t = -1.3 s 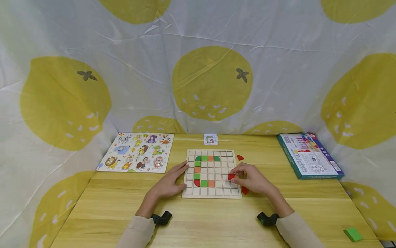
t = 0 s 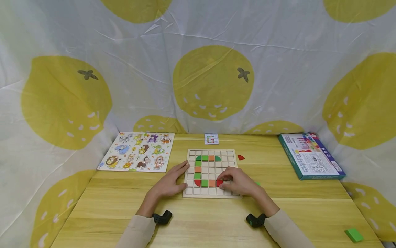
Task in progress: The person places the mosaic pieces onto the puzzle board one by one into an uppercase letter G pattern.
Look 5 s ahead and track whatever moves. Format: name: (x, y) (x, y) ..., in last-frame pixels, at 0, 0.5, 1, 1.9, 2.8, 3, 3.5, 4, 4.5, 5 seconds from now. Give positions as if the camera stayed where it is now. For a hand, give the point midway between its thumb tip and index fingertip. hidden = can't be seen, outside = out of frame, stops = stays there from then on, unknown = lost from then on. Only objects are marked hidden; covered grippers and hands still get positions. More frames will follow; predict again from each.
light green square mosaic piece: (258, 183) (258, 183) (258, 183) (258, 183) (253, 179) (249, 176) (237, 172) (225, 173) (219, 175) (219, 176)
right hand: (215, 185) (217, 183) (233, 179) (254, 186) (250, 181) (246, 179) (234, 175) (223, 176) (217, 177) (217, 178)

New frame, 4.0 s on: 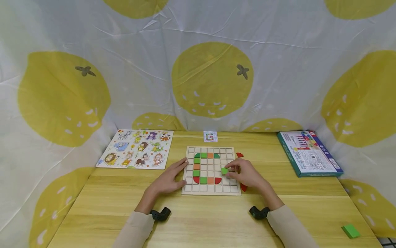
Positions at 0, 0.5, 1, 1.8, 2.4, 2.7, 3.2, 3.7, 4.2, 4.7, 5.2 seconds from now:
red quarter-circle mosaic piece: (239, 155) (239, 155) (239, 155) (239, 155) (239, 155) (239, 155) (240, 155) (242, 157) (239, 159) (231, 162) (223, 164)
right hand: (221, 173) (216, 174) (216, 175) (226, 168) (240, 158) (237, 156) (236, 157) (238, 158) (235, 162) (227, 164) (218, 167)

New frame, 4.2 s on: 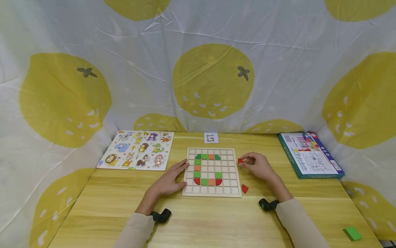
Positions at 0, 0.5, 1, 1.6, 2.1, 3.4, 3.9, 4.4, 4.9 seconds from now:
red quarter-circle mosaic piece: (240, 161) (232, 163) (224, 165) (218, 168) stops
right hand: (236, 163) (228, 165) (219, 168) (214, 170) (213, 170) (233, 173) (240, 181) (240, 188) (240, 187)

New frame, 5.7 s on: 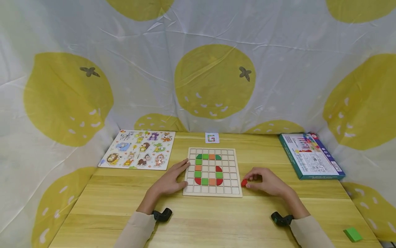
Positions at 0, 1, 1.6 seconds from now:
red quarter-circle mosaic piece: (244, 183) (223, 167) (213, 167)
right hand: (242, 183) (221, 169) (209, 169)

